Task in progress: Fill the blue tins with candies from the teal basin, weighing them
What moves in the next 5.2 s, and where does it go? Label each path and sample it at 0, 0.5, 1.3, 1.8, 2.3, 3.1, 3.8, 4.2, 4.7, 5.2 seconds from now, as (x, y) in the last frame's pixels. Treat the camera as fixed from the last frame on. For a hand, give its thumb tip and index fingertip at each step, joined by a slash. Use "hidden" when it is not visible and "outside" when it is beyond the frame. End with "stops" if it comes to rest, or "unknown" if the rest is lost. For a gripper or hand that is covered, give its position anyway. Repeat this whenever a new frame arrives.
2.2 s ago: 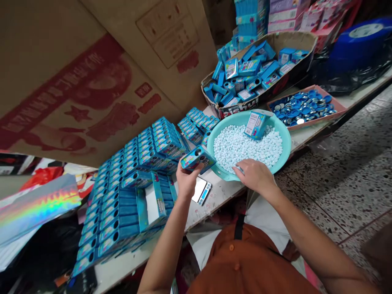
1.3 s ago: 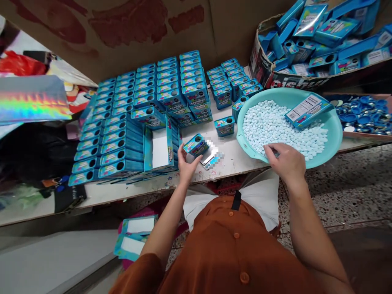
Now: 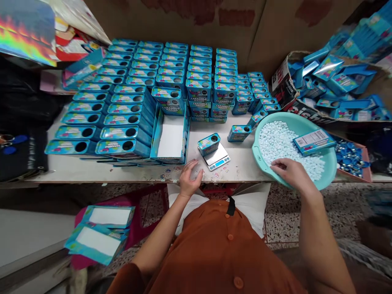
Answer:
blue candy tin: (209, 145) (209, 145) (209, 145) (209, 145) (210, 145) (196, 122) (167, 110) (169, 112) (170, 112) (173, 109)
left hand: (201, 170)/(198, 162) (200, 170)/(198, 163) (199, 176)/(199, 168) (209, 154)/(202, 139) (211, 145)/(203, 127) (203, 128)/(201, 109) (165, 113)/(157, 96) (170, 118)/(161, 98) (176, 128)/(173, 99) (180, 125)/(165, 93)
right hand: (272, 167)/(271, 167) (278, 157)/(278, 158) (220, 136)/(219, 133) (260, 146)/(256, 146) (288, 163)/(282, 162) (282, 166)/(277, 165) (282, 168)/(278, 166) (277, 171)/(275, 171) (274, 170)/(270, 170) (273, 165)/(272, 161)

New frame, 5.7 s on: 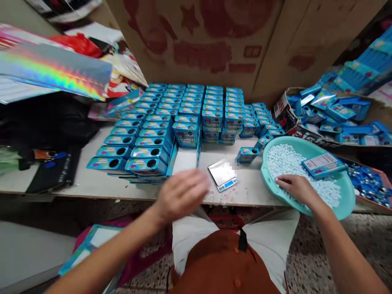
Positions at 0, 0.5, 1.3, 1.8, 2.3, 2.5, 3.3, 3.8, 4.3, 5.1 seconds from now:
blue candy tin: (247, 155) (247, 155) (247, 155) (247, 155) (247, 155) (250, 153) (224, 166) stops
left hand: (204, 193)/(212, 186) (213, 219)/(216, 209) (192, 214)/(194, 205) (199, 213)/(201, 206) (238, 181)/(239, 169) (252, 158)/(252, 143) (230, 171)/(228, 159) (211, 192)/(210, 183) (204, 193)/(203, 189) (206, 193)/(205, 191)
right hand: (278, 181)/(276, 182) (241, 143)/(237, 142) (190, 137)/(191, 134) (191, 137)/(192, 123) (305, 185)/(300, 182) (306, 193)/(301, 191) (303, 193)/(299, 193) (304, 194)/(298, 194) (300, 192)/(297, 192) (283, 179)/(283, 179)

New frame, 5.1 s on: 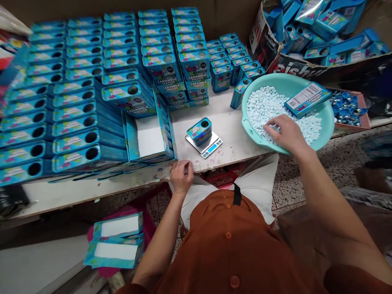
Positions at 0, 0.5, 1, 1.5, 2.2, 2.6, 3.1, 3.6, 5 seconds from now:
handful of pale candies: hidden hidden hidden (290, 122) (223, 103) (210, 107) (205, 106) (218, 98) (284, 117)
right hand: (266, 128)/(267, 127) (264, 130)/(269, 121) (261, 127)/(268, 130) (287, 104)/(288, 115) (222, 91)/(224, 94) (208, 87)/(208, 98) (203, 86)/(205, 101) (218, 90)/(220, 98) (285, 105)/(282, 111)

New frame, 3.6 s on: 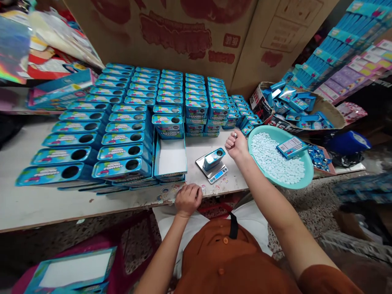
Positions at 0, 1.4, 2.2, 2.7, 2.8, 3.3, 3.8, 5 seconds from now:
blue candy tin: (214, 160) (214, 160) (214, 160) (215, 158) (215, 158) (215, 157) (216, 157) (177, 130)
handful of pale candies: (234, 136) (281, 157) hidden hidden hidden hidden hidden hidden
left hand: (199, 188)/(199, 188) (201, 185)/(199, 185) (214, 182)/(215, 174) (222, 166)/(219, 156) (224, 164)/(221, 154) (223, 160)/(218, 146) (223, 161)/(220, 151) (171, 132)/(176, 121)
right hand: (234, 130)/(236, 136) (281, 148)/(280, 152) (217, 151)/(218, 150) (266, 150)/(259, 155) (272, 153)/(264, 157) (271, 161)/(267, 165) (270, 162)/(267, 163) (267, 164)/(265, 166)

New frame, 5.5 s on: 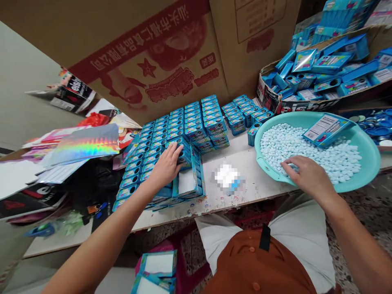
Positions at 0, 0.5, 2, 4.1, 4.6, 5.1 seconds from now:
blue candy tin: (183, 154) hidden (175, 160) stops
blue candy tin: (254, 134) (254, 134) (221, 169) (218, 165) stops
left hand: (182, 161)/(183, 146) (213, 153)/(210, 131) (225, 177)/(212, 163) unknown
right hand: (283, 165)/(284, 166) (281, 164)/(283, 167) (281, 166)/(281, 166) (227, 158)/(223, 156) (220, 165)/(215, 155) (221, 167)/(213, 155)

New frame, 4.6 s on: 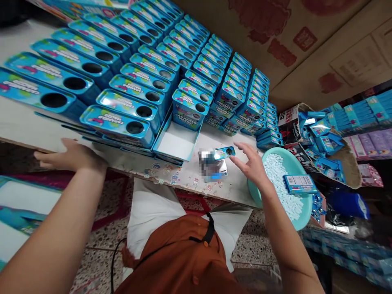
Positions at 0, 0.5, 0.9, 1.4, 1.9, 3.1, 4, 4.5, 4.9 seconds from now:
blue candy tin: (224, 153) (224, 153) (217, 156) (197, 127) (181, 124) (184, 119) stops
right hand: (231, 157)/(232, 143) (231, 160)/(231, 142) (222, 161)/(220, 148) (209, 133)/(217, 114) (182, 126)/(184, 110) (253, 133)/(261, 116) (251, 130)/(253, 123) (256, 130)/(255, 125) (258, 134)/(257, 131)

